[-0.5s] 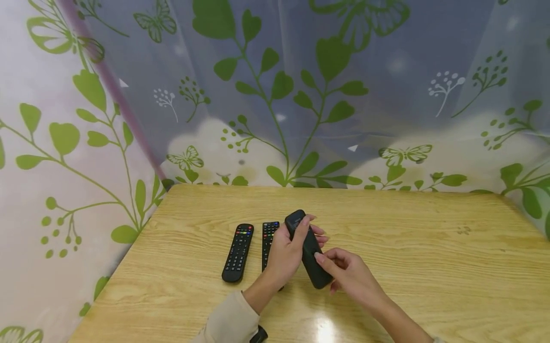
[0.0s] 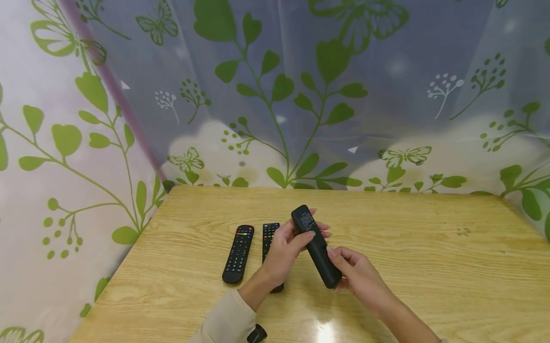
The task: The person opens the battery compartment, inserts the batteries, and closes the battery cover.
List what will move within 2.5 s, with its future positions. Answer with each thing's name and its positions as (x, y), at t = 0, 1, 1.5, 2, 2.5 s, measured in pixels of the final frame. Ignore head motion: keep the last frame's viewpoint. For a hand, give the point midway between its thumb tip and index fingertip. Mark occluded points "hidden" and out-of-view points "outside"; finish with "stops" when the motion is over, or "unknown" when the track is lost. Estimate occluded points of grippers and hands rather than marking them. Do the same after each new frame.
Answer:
black remote control with white buttons: (316, 247) (316, 241) (320, 253) (314, 257) (315, 261)
left hand: (313, 217) (315, 214) (323, 230) (319, 237) (319, 244)
right hand: (324, 251) (348, 235) (364, 230) (366, 231) (372, 230)

